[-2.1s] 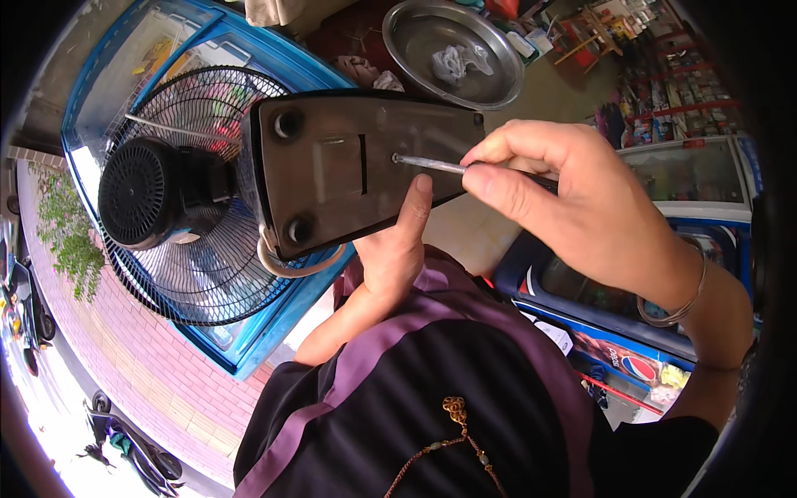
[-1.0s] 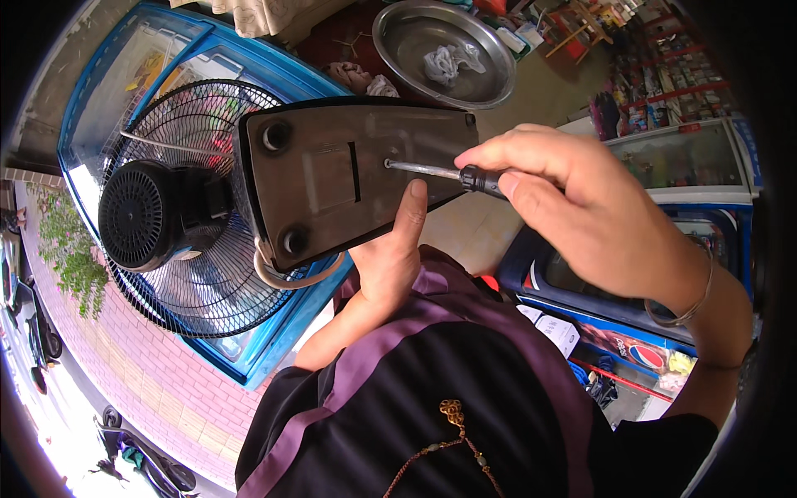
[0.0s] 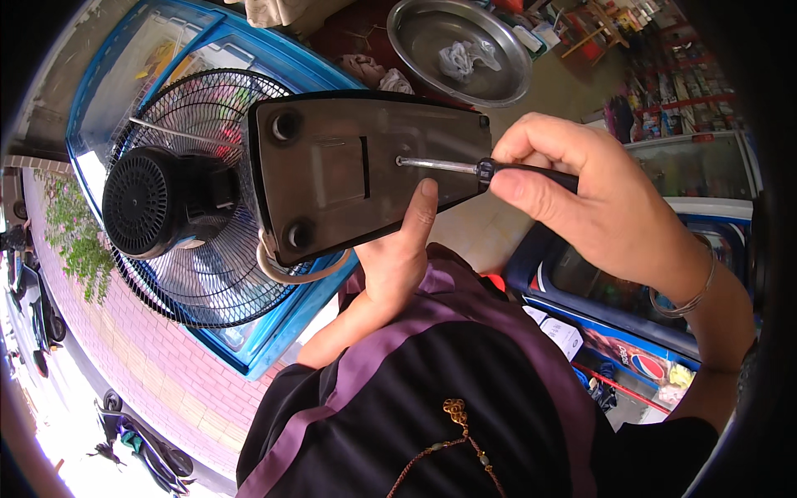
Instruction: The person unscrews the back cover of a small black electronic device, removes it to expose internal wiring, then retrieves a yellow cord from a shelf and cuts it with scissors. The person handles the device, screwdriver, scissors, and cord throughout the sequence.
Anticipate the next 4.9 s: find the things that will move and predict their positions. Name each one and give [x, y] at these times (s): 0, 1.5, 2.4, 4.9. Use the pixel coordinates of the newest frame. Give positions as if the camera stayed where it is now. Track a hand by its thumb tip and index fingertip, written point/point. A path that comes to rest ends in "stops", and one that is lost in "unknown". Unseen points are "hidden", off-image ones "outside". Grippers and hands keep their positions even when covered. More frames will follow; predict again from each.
black-handled screwdriver: [487, 171] [480, 187] [479, 172] [471, 183]
left hand: [431, 186]/[395, 143] [428, 184]/[399, 153] [431, 188]/[407, 158] [422, 190]/[392, 158]
right hand: [500, 193]/[512, 183] [494, 155]/[467, 189] [495, 186]/[491, 154] [494, 158]/[473, 168]

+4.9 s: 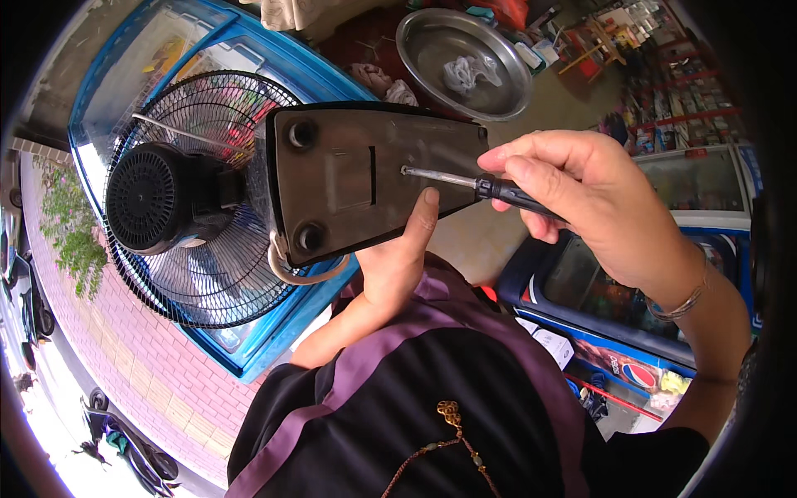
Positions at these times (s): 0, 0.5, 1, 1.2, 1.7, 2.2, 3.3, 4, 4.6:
black electric table fan: [296, 184] [308, 184] [307, 169] [298, 182] [320, 173] [312, 170] [329, 164] [298, 176] [304, 162]
black-handled screwdriver: [487, 187] [488, 185] [487, 175] [483, 172] [492, 176] [475, 173] [489, 168] stops
left hand: [435, 194]/[408, 163] [441, 195]/[420, 176] [440, 191]/[419, 162] [435, 191]/[405, 151] [442, 196]/[414, 158] [439, 191]/[417, 169] [443, 190]/[416, 158] [432, 184]/[405, 164] [435, 189]/[406, 156]
right hand: [510, 163]/[487, 173] [497, 203]/[539, 202] [506, 200]/[512, 165] [511, 172]/[504, 168] [495, 177]/[525, 180] [510, 182]/[516, 161] [520, 181]/[528, 161] [515, 131]/[533, 192] [505, 186]/[531, 163]

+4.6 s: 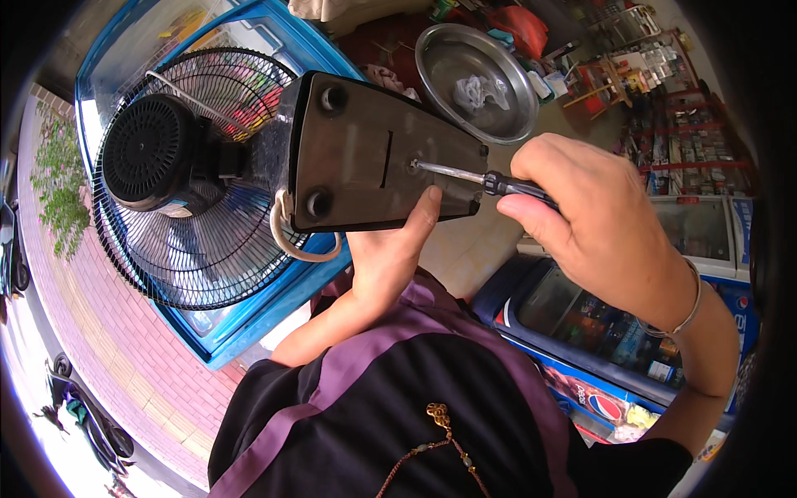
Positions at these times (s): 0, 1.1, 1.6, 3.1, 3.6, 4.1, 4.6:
black electric table fan: [311, 149] [314, 156] [321, 161] [325, 158] [304, 151] [314, 153] [316, 150]
black-handled screwdriver: [494, 183] [485, 189] [492, 185] [488, 165] [492, 162] [494, 166] [487, 157]
left hand: [437, 197]/[413, 160] [437, 196]/[420, 175] [439, 196]/[418, 173] [438, 191]/[417, 172] [432, 188]/[403, 154] [437, 188]/[417, 172] [435, 187]/[415, 168]
right hand: [510, 202]/[538, 185] [515, 207]/[496, 163] [492, 182]/[530, 219] [515, 178]/[527, 157] [514, 181]/[497, 155] [514, 178]/[530, 178] [524, 166]/[498, 131]

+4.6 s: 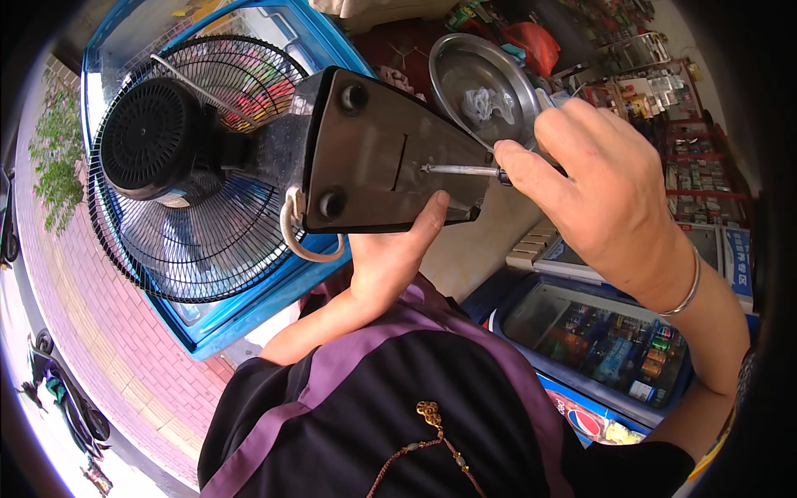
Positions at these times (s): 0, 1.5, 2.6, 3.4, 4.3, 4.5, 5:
black electric table fan: [326, 148] [325, 147] [307, 132] [292, 121] [242, 158] [237, 173] [249, 168]
black-handled screwdriver: [502, 173] [506, 174] [544, 152] [414, 150] [486, 117] [480, 128] [508, 190]
left hand: [443, 196]/[424, 176] [445, 189]/[425, 170] [438, 187]/[413, 159] [428, 180]/[408, 148] [359, 175]/[320, 152] [353, 183]/[316, 156] [356, 207]/[319, 178]
right hand: [535, 185]/[516, 149] [539, 157]/[525, 195] [544, 153]/[549, 141] [407, 158]/[419, 131] [487, 137]/[479, 116] [487, 144]/[469, 119] [534, 180]/[543, 157]

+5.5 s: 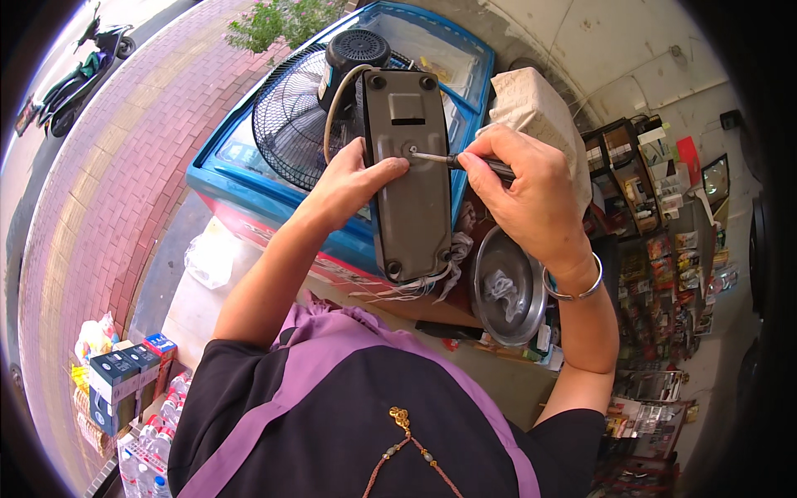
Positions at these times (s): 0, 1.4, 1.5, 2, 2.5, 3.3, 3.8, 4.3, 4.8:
black electric table fan: [384, 112] [384, 123] [384, 124] [391, 127] [399, 134] stops
black-handled screwdriver: [456, 162] [453, 164] [453, 166] [457, 158] [442, 164] [470, 168] [471, 177] [465, 163] [472, 173]
left hand: [402, 162]/[399, 149] [407, 166]/[403, 149] [408, 167]/[403, 150] [408, 176]/[400, 159] [415, 182]/[405, 169] [419, 180]/[405, 167] [416, 187]/[401, 172] [419, 177]/[406, 164] [416, 180]/[403, 167]
right hand: [474, 158]/[484, 156] [469, 176]/[477, 163] [467, 176]/[476, 162] [472, 164]/[507, 166] [490, 175]/[476, 165] [480, 172]/[504, 187] [511, 188]/[499, 170] [476, 162]/[482, 152] [485, 160]/[495, 206]

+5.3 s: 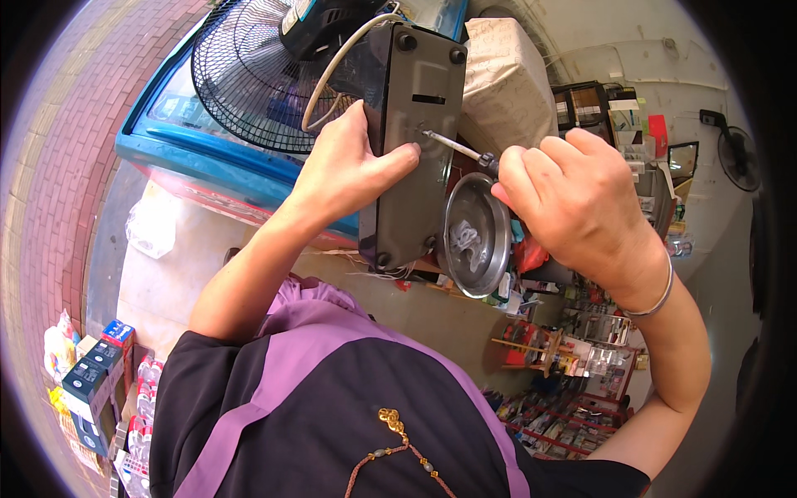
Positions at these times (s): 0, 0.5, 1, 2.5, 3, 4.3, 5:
black electric table fan: [392, 87] [387, 81] [390, 87] [388, 79] [387, 79] [396, 62] [354, 54]
black-handled screwdriver: [488, 162] [488, 147] [492, 155] [491, 138] [491, 139] [408, 133] [390, 195]
left hand: [401, 150]/[383, 128] [412, 143]/[394, 118] [404, 147]/[388, 125] [408, 141]/[390, 117] [411, 140]/[392, 116] [402, 137]/[388, 118] [326, 114]/[323, 103]
right hand: [512, 185]/[524, 172] [504, 167]/[505, 132] [514, 174]/[524, 187] [519, 163]/[525, 129] [525, 160]/[527, 131] [422, 124]/[439, 114] [386, 204]/[391, 199]

